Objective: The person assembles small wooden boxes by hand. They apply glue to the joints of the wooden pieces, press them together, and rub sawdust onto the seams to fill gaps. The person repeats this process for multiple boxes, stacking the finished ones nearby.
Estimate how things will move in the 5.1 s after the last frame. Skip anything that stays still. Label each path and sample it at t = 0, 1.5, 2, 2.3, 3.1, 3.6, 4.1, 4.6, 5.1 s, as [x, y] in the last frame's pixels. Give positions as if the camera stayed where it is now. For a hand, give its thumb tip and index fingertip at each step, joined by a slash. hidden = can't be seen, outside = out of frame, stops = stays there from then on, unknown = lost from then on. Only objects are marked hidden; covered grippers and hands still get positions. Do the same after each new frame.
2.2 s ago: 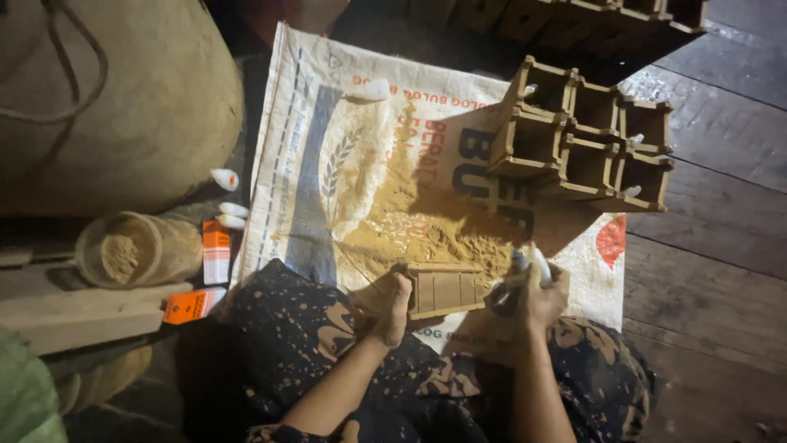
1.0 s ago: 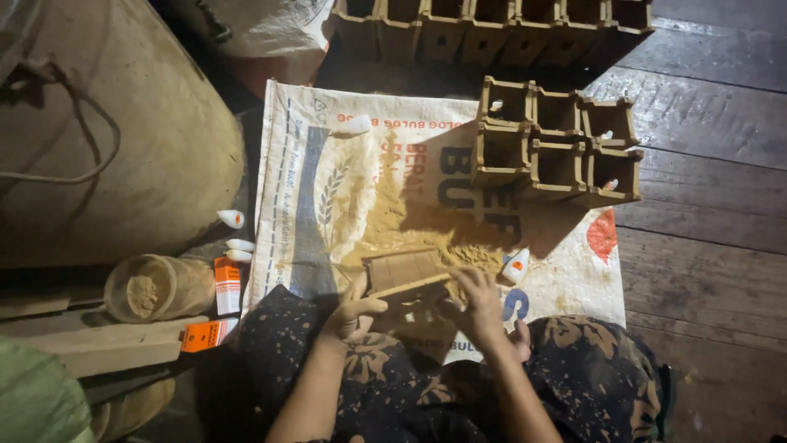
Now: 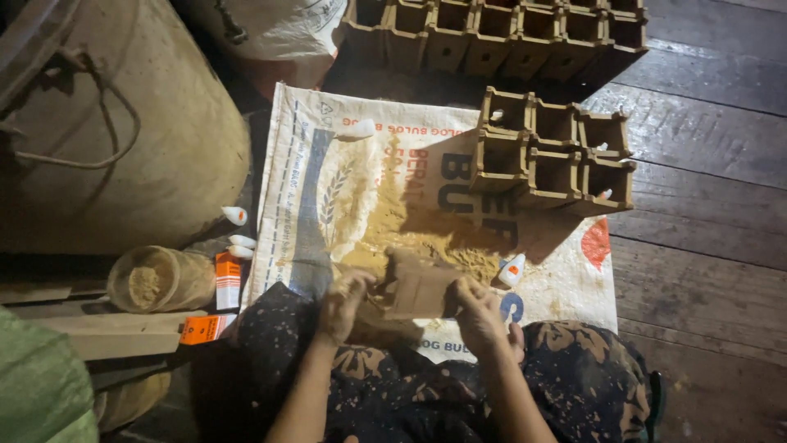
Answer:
small wooden box: [418, 288] [393, 265] [394, 263] [395, 263] [395, 260] [394, 261] stops
left hand: [367, 275]/[378, 285] [395, 281]/[371, 292] [399, 277]/[364, 290] [401, 279]/[363, 291] [396, 277]/[362, 292] [394, 275]/[367, 289] [399, 277]/[367, 286] [401, 282]/[367, 293] [397, 280]/[365, 293]
right hand: [456, 275]/[448, 291] [423, 264]/[433, 253] [427, 261]/[436, 252] [426, 259]/[437, 254] [417, 274]/[434, 245] [433, 270]/[433, 261] [449, 276]/[449, 276] [412, 265]/[421, 257] [425, 257]/[428, 253]

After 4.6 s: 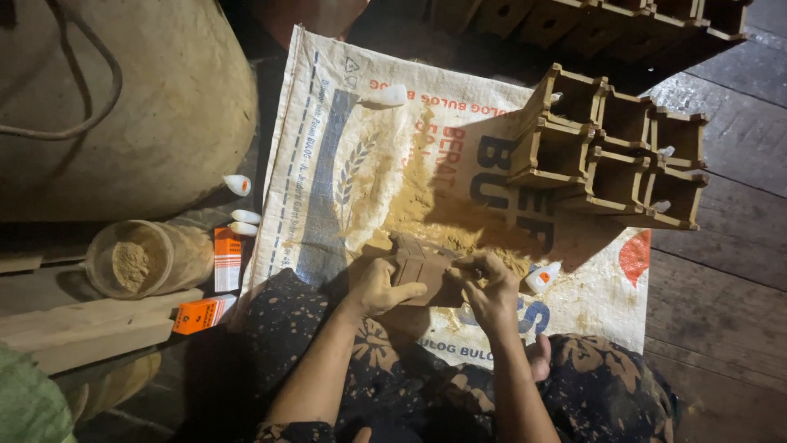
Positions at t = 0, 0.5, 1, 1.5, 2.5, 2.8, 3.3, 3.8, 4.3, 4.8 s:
left hand: [431, 290]/[392, 299] [427, 288]/[390, 299] [430, 288]/[391, 297] [430, 284]/[395, 295] [436, 293]/[401, 300] [435, 294]/[402, 302] [438, 281]/[401, 293] [429, 286]/[406, 296] [433, 290]/[411, 293] [402, 294]/[403, 286]
right hand: [445, 272]/[456, 263] [461, 265]/[464, 260] [446, 269]/[452, 255] [486, 279]/[488, 275] [454, 261]/[461, 262] [442, 267]/[454, 258] [488, 257]/[490, 253] [503, 267]/[507, 273] [422, 275]/[430, 251] [410, 281]/[414, 248]

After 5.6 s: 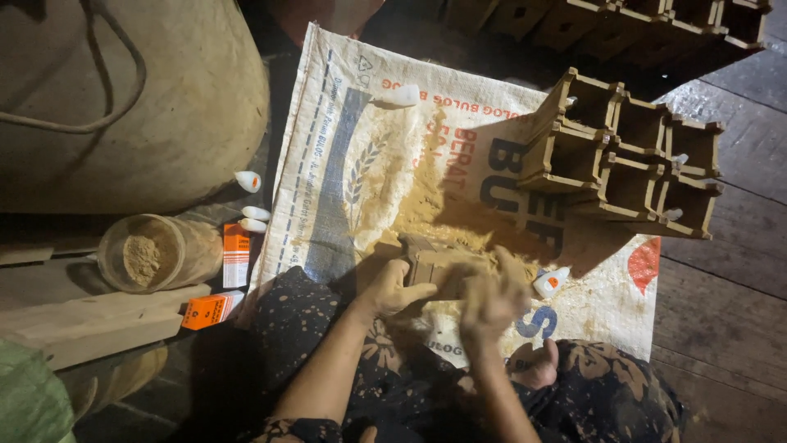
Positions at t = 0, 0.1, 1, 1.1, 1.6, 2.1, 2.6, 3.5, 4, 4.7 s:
left hand: [439, 288]/[415, 296] [441, 286]/[411, 295] [428, 297]/[422, 295] [424, 301]/[420, 295] [434, 309]/[429, 290] [439, 305]/[435, 289] [433, 300]/[408, 303] [420, 303]/[412, 301] [437, 301]/[415, 302] [439, 301]/[417, 301]
right hand: [479, 272]/[475, 275] [498, 277]/[499, 274] [418, 273]/[424, 257] [430, 280]/[434, 256] [420, 291]/[421, 260] [423, 293]/[422, 264] [442, 298]/[439, 272] [414, 304]/[419, 275] [436, 296]/[432, 270] [435, 294]/[430, 268]

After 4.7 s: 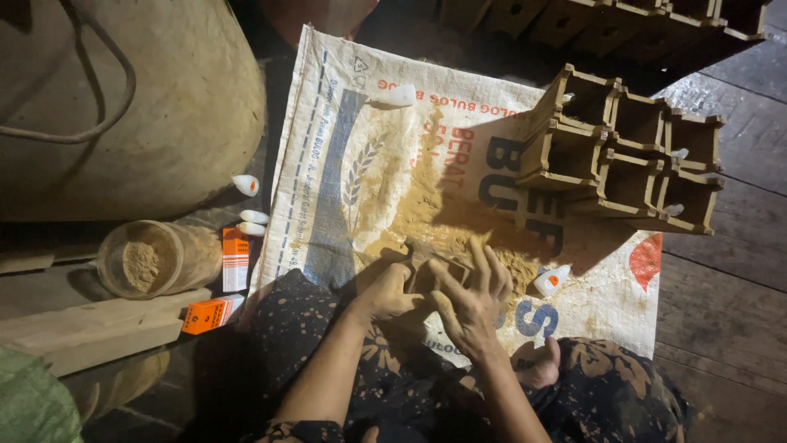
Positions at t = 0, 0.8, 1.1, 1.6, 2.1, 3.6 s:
right hand: [434, 293]/[428, 266] [488, 290]/[494, 283] [500, 279]/[501, 278] [489, 278]/[498, 268] [489, 286]/[504, 263] [451, 296]/[454, 277]

